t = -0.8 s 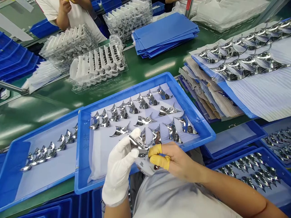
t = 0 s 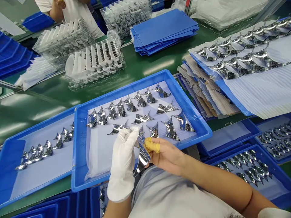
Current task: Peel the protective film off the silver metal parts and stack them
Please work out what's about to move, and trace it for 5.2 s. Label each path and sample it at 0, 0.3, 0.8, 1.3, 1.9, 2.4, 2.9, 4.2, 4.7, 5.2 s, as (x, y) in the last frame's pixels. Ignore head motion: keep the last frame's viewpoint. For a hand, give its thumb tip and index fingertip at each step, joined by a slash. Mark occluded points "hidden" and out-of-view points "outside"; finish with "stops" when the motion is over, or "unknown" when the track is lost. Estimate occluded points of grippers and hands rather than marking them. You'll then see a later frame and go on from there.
curved silver metal part: (142, 154) (140, 155) (139, 153) (143, 157) (145, 149) (139, 146) (141, 153) hidden hidden (95, 158)
curved silver metal part: hidden hidden hidden (124, 143) (124, 143) (124, 143) (124, 143) (124, 143) (123, 148) (134, 152)
right hand: (144, 143)/(147, 149) (145, 141)/(149, 150) (143, 153)/(148, 156) (143, 160)/(146, 162) (147, 153)/(153, 156) (146, 157)/(144, 161) (146, 147)/(149, 152) (145, 144)/(141, 144) (139, 144)/(134, 140) (140, 157)/(144, 157)

